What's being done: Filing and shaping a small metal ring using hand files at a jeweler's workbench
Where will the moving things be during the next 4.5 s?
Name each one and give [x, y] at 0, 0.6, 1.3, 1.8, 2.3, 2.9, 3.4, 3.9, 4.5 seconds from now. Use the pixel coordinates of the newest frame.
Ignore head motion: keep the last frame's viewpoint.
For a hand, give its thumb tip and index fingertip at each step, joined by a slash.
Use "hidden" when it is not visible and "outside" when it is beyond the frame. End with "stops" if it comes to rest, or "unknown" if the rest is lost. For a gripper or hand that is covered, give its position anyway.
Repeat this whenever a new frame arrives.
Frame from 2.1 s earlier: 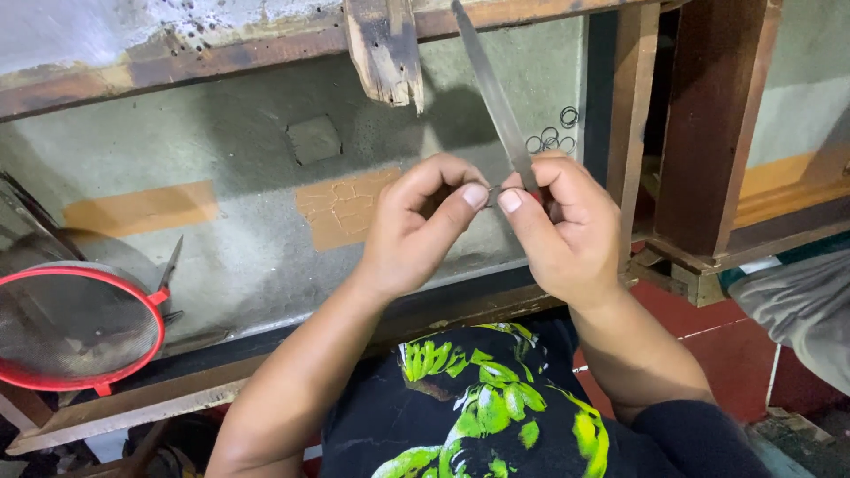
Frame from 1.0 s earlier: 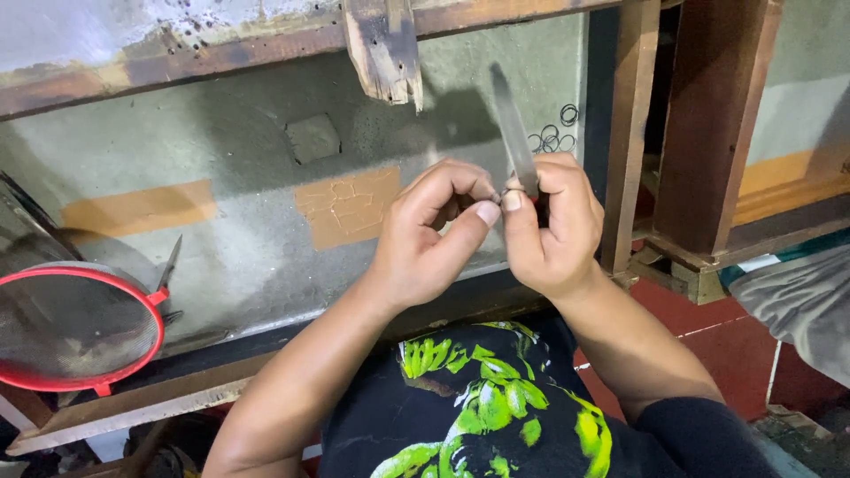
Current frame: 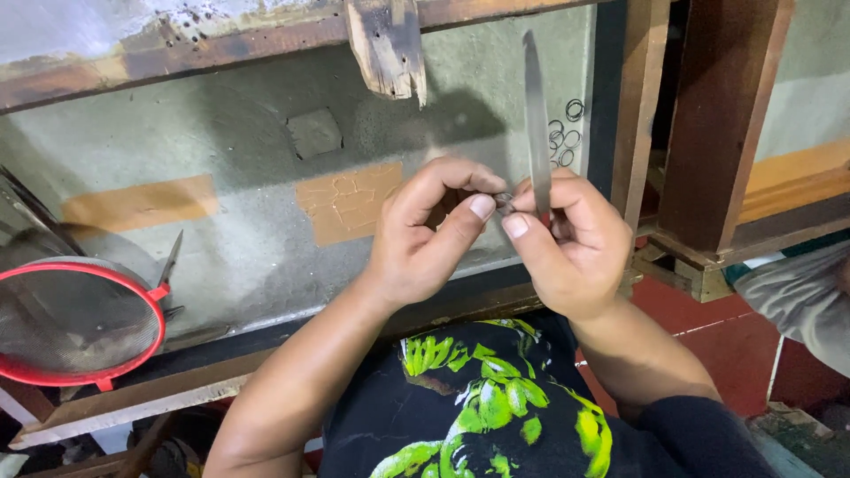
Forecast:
metal hand file with red handle: [538, 137] [548, 195] [515, 283] [526, 228] [561, 160] [531, 105] [536, 131] [534, 137] [532, 105]
small metal ring: [505, 202] [508, 226] [509, 237] [495, 222] [505, 220] [500, 197] [489, 191] [504, 202] [509, 192]
left hand: [482, 197]/[495, 181] [492, 231]/[507, 220] [495, 228]/[512, 228] [485, 219]/[505, 207] [491, 220]/[507, 214] [473, 183]/[499, 193] [472, 182]/[493, 186] [483, 196]/[513, 190] [495, 192]/[503, 166]
right hand: [515, 211]/[518, 205] [515, 231]/[529, 225] [506, 241]/[518, 237] [506, 234]/[521, 230] [527, 220]/[529, 215] [521, 195]/[514, 202] [492, 216]/[528, 161] [488, 218]/[498, 183] [523, 209]/[494, 179]

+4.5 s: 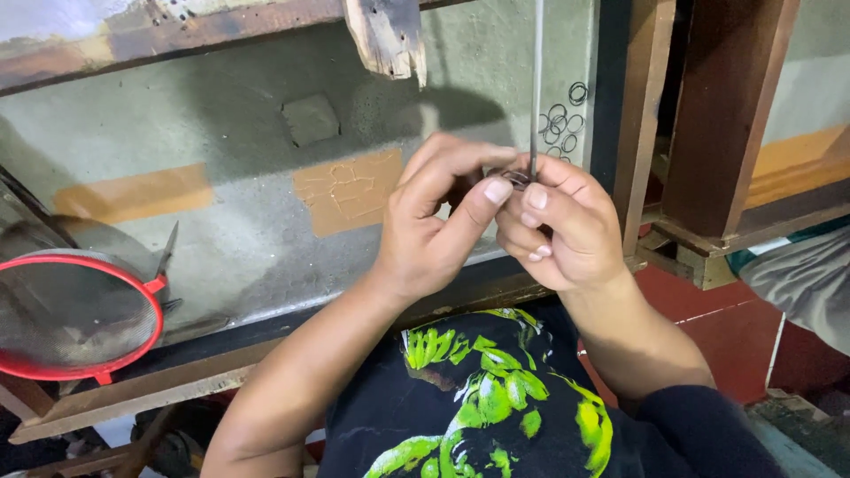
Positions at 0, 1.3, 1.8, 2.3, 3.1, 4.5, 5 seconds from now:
metal hand file with red handle: [537, 86] [563, 89] [525, 79] [550, 83] [547, 102] [590, 91] [554, 96]
small metal ring: [514, 178] [507, 184] [511, 185] [513, 195] [505, 203] [495, 185] [494, 193]
left hand: [500, 177]/[508, 150] [480, 177]/[506, 181] [500, 180]/[512, 149] [502, 193]/[512, 178] [491, 191]/[502, 182] [470, 187]/[476, 172] [475, 177]/[489, 194]
right hand: [528, 196]/[497, 165] [522, 177]/[514, 179] [519, 192]/[502, 180] [532, 181]/[509, 178] [517, 206]/[507, 203] [505, 192]/[500, 185] [511, 188]/[506, 190]

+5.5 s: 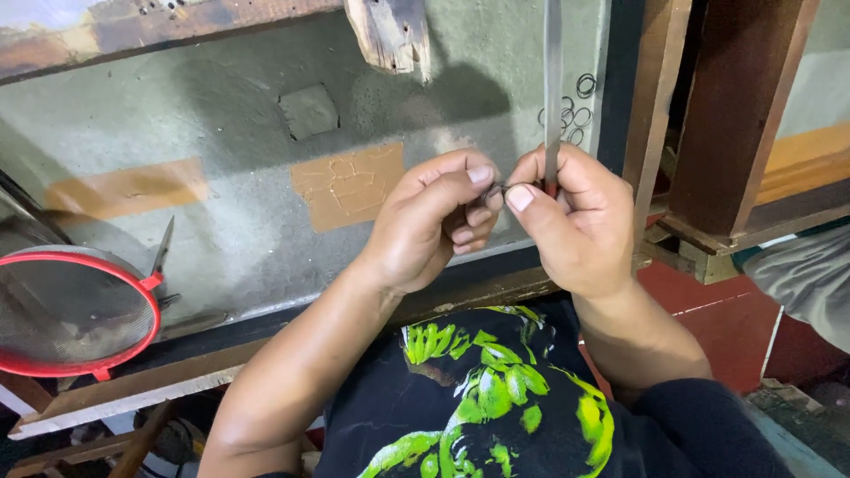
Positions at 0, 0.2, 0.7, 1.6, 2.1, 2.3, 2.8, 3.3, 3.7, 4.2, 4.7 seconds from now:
metal hand file with red handle: [552, 96] [571, 97] [645, 143] [526, 90] [490, 76] [506, 71] [487, 35] [455, 16] [438, 21] [447, 56] [453, 67]
small metal ring: [497, 193] [501, 190] [514, 204] [456, 150] [432, 97] [463, 134] [456, 115] [427, 91] [430, 88] [428, 104] [421, 85]
left hand: [485, 171]/[501, 195] [490, 179]/[503, 195] [505, 209]/[515, 188] [457, 156]/[481, 162] [437, 102]/[447, 106] [450, 123]/[458, 113] [438, 120]/[453, 113] [408, 96]/[413, 104] [411, 93]/[413, 101] [423, 116]/[404, 97] [419, 96]/[406, 79]
right hand: [515, 184]/[510, 188] [517, 181]/[514, 184] [537, 201]/[536, 195] [523, 181]/[509, 159] [498, 157]/[494, 114] [490, 146]/[488, 122] [482, 102]/[473, 99] [438, 88]/[433, 87] [453, 93]/[442, 65] [478, 142]/[474, 92] [484, 151]/[475, 105]

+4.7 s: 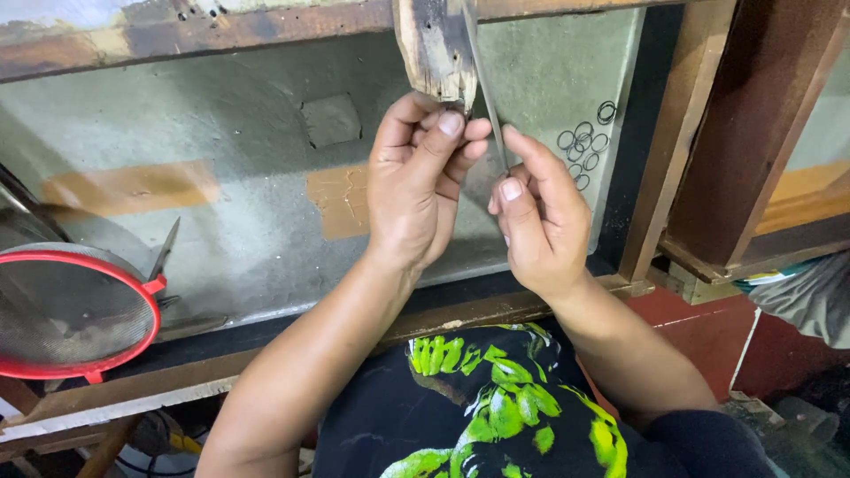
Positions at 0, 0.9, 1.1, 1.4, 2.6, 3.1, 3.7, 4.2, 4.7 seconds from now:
metal hand file with red handle: [487, 96] [488, 138] [486, 142] [484, 139] [492, 140] [469, 85] stops
right hand: [511, 181]/[507, 135] [518, 206]/[510, 164] [516, 209]/[509, 168] [512, 209]/[507, 167] [524, 210]/[521, 170] [497, 163]/[495, 116] [492, 164]/[491, 121] stops

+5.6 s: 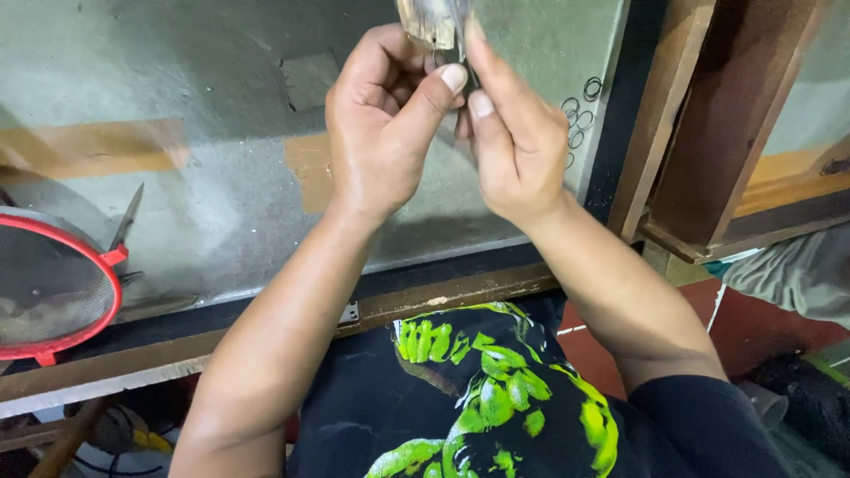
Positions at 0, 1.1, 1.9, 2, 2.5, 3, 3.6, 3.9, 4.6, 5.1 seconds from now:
metal hand file with red handle: [460, 19] [573, 32] [483, 117] [481, 117] [481, 113] [483, 120] [486, 111] [485, 118] [479, 93] [469, 55]
small metal ring: [448, 58] [446, 58] [452, 61] [453, 59] [447, 61] [465, 62] stops
left hand: [457, 72]/[430, 66] [455, 76]/[441, 56] [454, 75]/[449, 47] [455, 77]/[443, 55] [454, 77]/[439, 55] [458, 81]/[458, 87] [451, 77]/[453, 94] [448, 80]/[451, 88] [451, 77]/[448, 88] [451, 76]/[442, 93]
right hand: [478, 104]/[483, 50] [561, 105]/[589, 40] [506, 194]/[507, 151] [505, 193]/[504, 151] [506, 189]/[505, 147] [502, 194]/[505, 154] [509, 188]/[509, 149] [505, 189]/[506, 148] [493, 169]/[497, 128] [486, 133]/[491, 89]

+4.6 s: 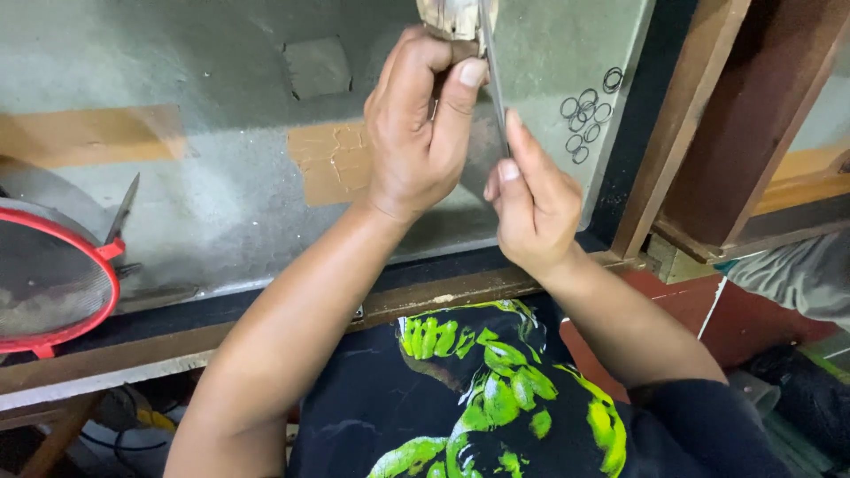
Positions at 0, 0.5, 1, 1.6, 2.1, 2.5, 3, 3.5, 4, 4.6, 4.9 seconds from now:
metal hand file with red handle: [495, 82] [488, 41] [483, 27] [492, 74] [487, 47] [535, 89] [511, 107] [491, 70] [534, 82] [502, 108] [491, 69]
left hand: [469, 66]/[465, 78] [469, 65]/[458, 83] [470, 67]/[456, 84] [471, 67]/[457, 87] [470, 67]/[458, 86] [473, 72]/[476, 75] [469, 71]/[466, 62] [467, 71]/[468, 60] [471, 72]/[479, 77] [474, 68]/[475, 79] [472, 65]/[472, 81]
right hand: [507, 163]/[514, 121] [501, 126]/[511, 79] [495, 114]/[505, 59] [501, 154]/[508, 109] [497, 129]/[505, 81] [538, 168]/[558, 124] [529, 185]/[540, 150] [521, 153]/[532, 120] [538, 166]/[552, 122] [521, 184]/[524, 142] [511, 147]/[514, 102]

